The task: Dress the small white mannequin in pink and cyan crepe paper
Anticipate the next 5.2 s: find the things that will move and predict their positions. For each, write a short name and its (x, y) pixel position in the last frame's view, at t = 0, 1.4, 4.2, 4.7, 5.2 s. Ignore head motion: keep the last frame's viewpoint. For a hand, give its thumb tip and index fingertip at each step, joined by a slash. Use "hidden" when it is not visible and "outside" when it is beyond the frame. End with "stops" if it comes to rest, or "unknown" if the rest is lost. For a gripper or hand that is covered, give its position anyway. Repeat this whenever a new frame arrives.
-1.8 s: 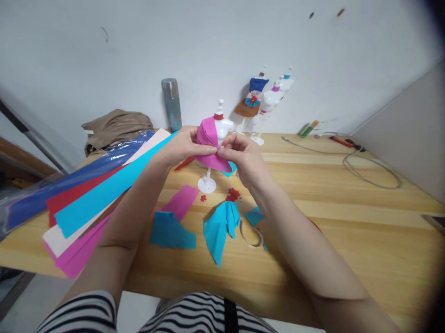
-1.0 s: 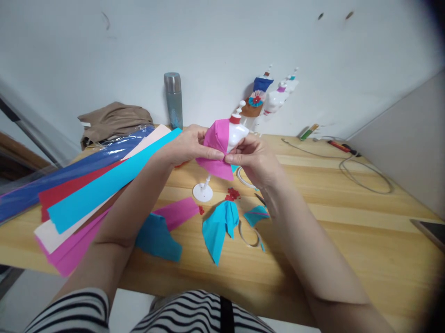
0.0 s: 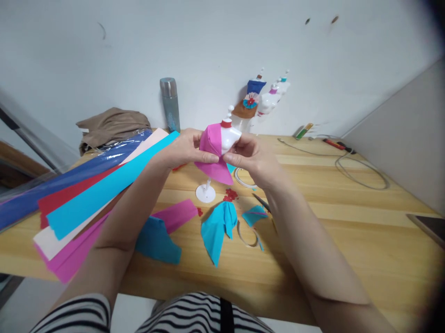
large creased cyan crepe paper piece: (218, 228) (218, 228) (276, 187) (274, 197) (254, 203)
left hand: (221, 163)/(221, 151) (223, 161)/(226, 143) (274, 205)/(256, 197) (271, 191)/(253, 194) (271, 200)/(253, 200)
right hand: (215, 160)/(228, 153) (216, 156)/(228, 149) (327, 141)/(314, 125) (334, 195)/(329, 189) (284, 202)/(281, 191)

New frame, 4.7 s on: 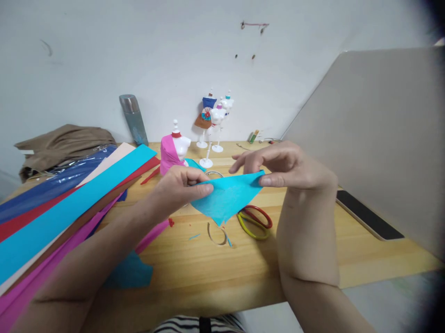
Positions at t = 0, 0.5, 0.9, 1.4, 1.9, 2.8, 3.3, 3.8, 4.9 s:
large creased cyan crepe paper piece: (225, 196) (212, 204) (219, 202) (216, 195) (214, 195) (191, 164) (189, 168) (192, 166) (191, 170)
left hand: (218, 191)/(208, 196) (219, 198)/(208, 202) (223, 209)/(217, 203) (224, 197)/(207, 205) (212, 183)/(187, 190) (178, 165)/(155, 176) (175, 165)/(167, 177) (179, 162)/(167, 147) (186, 161)/(186, 139)
right hand: (257, 186)/(257, 182) (226, 198)/(228, 190) (222, 185)/(235, 182) (223, 155)/(234, 165) (220, 146)/(232, 155) (183, 133)/(194, 139) (176, 135)/(193, 137) (178, 134)/(194, 138) (180, 132)/(196, 138)

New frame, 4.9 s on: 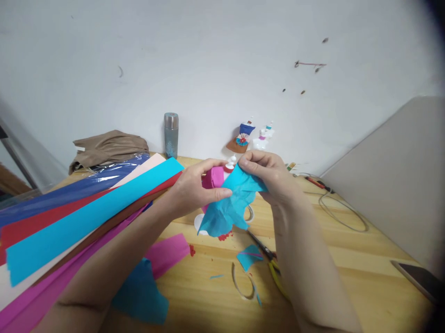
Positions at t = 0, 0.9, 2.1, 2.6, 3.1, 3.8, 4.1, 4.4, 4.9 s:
right hand: (232, 163)/(244, 169) (230, 166)/(240, 172) (221, 180)/(227, 182) (218, 187)/(223, 183) (250, 168)/(233, 182) (252, 182)/(246, 174) (255, 189)/(252, 174) (253, 191)/(254, 180) (256, 183)/(255, 180)

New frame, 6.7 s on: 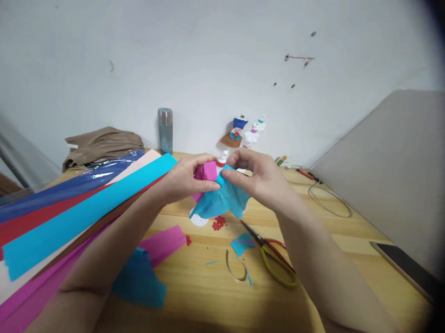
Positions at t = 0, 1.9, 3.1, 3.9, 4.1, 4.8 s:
small white mannequin with pink paper dress: (212, 183) hidden (218, 199) (221, 202) (225, 209) (229, 216)
large creased cyan crepe paper piece: (222, 196) hidden (235, 221) (238, 224) (240, 228) (239, 238)
right hand: (221, 170)/(228, 170) (299, 278)/(255, 228) (240, 200)/(241, 205) (237, 200)/(242, 207) (241, 204)/(242, 210) (229, 206)/(244, 209)

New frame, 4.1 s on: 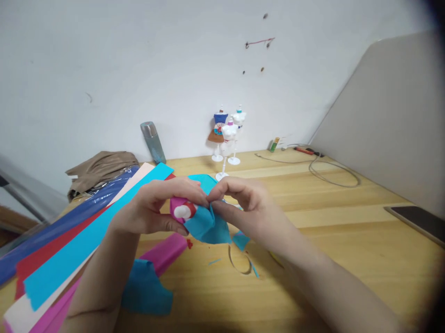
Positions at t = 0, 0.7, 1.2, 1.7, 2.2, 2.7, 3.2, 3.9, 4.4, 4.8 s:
small white mannequin with pink paper dress: (189, 211) (192, 217) (186, 197) (194, 191) (197, 194) (195, 192) (189, 190) (192, 196) stops
large creased cyan crepe paper piece: (208, 225) (207, 235) (199, 213) (202, 197) (206, 200) (203, 195) (199, 193) (199, 199) stops
left hand: (191, 237)/(209, 202) (195, 240)/(213, 222) (185, 224)/(195, 185) (199, 188)/(192, 168) (209, 190)/(201, 166) (203, 182)/(197, 165) (195, 175)/(187, 169) (193, 182)/(194, 169) (197, 186)/(198, 167) (197, 184)/(196, 169)
right hand: (210, 202)/(211, 207) (201, 206)/(214, 206) (212, 188)/(215, 191) (200, 195)/(207, 191) (209, 185)/(217, 191) (208, 186)/(213, 188) (205, 181)/(213, 186) (199, 187)/(210, 190) (199, 192)/(210, 193) (204, 182)/(214, 190)

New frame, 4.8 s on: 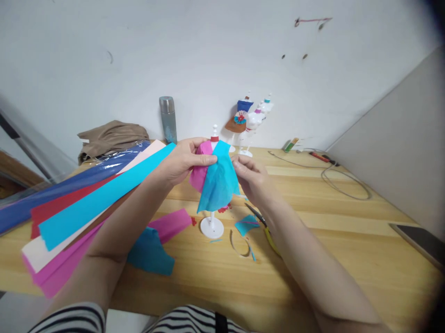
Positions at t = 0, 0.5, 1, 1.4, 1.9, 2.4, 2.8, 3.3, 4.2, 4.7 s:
right hand: (229, 160)/(232, 173) (222, 164)/(232, 172) (222, 169)/(229, 172) (218, 172)/(227, 172) (220, 172)/(220, 175) (224, 167)/(227, 167) (227, 163)/(229, 165) (222, 167)/(223, 173) (233, 156)/(236, 159) (223, 165)/(227, 172)

